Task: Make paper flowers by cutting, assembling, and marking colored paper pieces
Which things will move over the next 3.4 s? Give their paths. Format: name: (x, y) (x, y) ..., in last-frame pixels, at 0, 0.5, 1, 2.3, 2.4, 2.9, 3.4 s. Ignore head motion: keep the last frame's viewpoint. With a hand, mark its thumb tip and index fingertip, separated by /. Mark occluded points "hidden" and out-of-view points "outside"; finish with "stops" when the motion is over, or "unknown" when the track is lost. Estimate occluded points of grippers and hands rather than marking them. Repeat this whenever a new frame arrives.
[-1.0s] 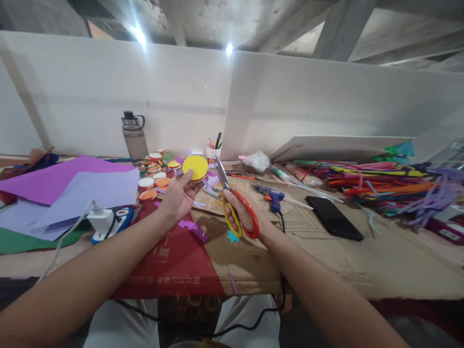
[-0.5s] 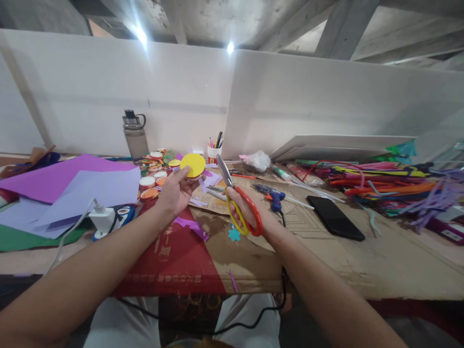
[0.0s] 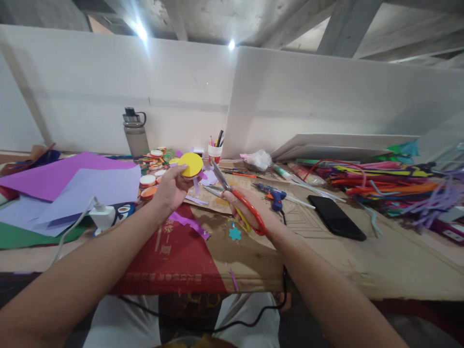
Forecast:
yellow paper disc flower with purple petals: (191, 164) (191, 165) (192, 164) (205, 177) stops
left hand: (187, 166)/(191, 157) (189, 166)/(191, 157) (194, 168)/(188, 158) (207, 180)/(204, 170) (208, 180)/(204, 169) stops

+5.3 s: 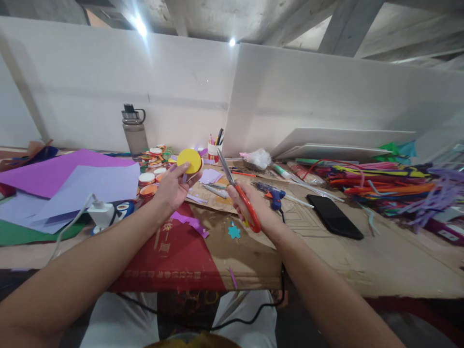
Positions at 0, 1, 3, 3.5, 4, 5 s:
yellow paper disc flower with purple petals: (189, 161) (194, 167) (188, 162) (194, 162) (200, 169) (209, 180)
left hand: (189, 164)/(186, 157) (196, 169)/(192, 159) (191, 164)/(186, 158) (193, 166)/(187, 164) (204, 175)/(198, 164) (215, 185)/(211, 172)

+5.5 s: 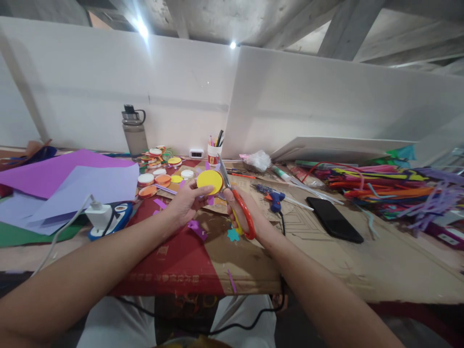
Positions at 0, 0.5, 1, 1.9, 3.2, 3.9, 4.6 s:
yellow paper disc flower with purple petals: (210, 182) (210, 183) (203, 179) (203, 193) (184, 174) (191, 181) (202, 192)
teal and clear pen: hidden hidden hidden hidden hidden (226, 175) (240, 164)
left hand: (216, 187)/(212, 174) (215, 188)/(212, 180) (208, 184)/(202, 177) (203, 192)/(199, 177) (185, 169)/(183, 163) (196, 175)/(192, 172) (204, 184)/(204, 184)
right hand: (223, 190)/(225, 201) (224, 189)/(226, 201) (229, 190)/(235, 195) (230, 186)/(235, 176) (231, 179)/(228, 180) (223, 173)/(223, 161) (228, 161)/(223, 169)

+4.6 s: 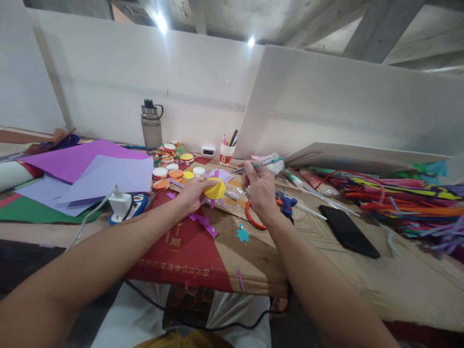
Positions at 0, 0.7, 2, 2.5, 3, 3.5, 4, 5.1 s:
teal and clear pen: (258, 164) (250, 181) (247, 184) stops
left hand: (218, 182)/(217, 181) (218, 182)/(217, 182) (226, 183)/(224, 181) (226, 183)/(227, 177) stops
right hand: (246, 161)/(239, 168) (228, 174)/(231, 175) (227, 177)/(231, 178) stops

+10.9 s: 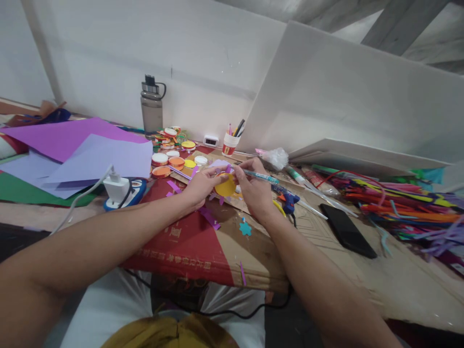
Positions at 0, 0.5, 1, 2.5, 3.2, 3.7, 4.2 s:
yellow paper disc flower with purple petals: (225, 185) (225, 185) (225, 185) (219, 176) (217, 171) (213, 166) (212, 168)
teal and clear pen: (257, 175) (257, 175) (257, 175) (243, 177) (236, 187) (230, 191) (228, 203)
left hand: (232, 175)/(233, 166) (231, 175)/(232, 166) (231, 175)/(231, 166) (220, 168)/(219, 168) (217, 161)/(216, 165) (214, 157)/(210, 161) (212, 157)/(208, 164)
right hand: (236, 167)/(239, 171) (236, 167)/(239, 170) (236, 167)/(239, 170) (237, 174)/(234, 169) (243, 186)/(232, 177) (237, 187)/(226, 179) (226, 191)/(218, 189)

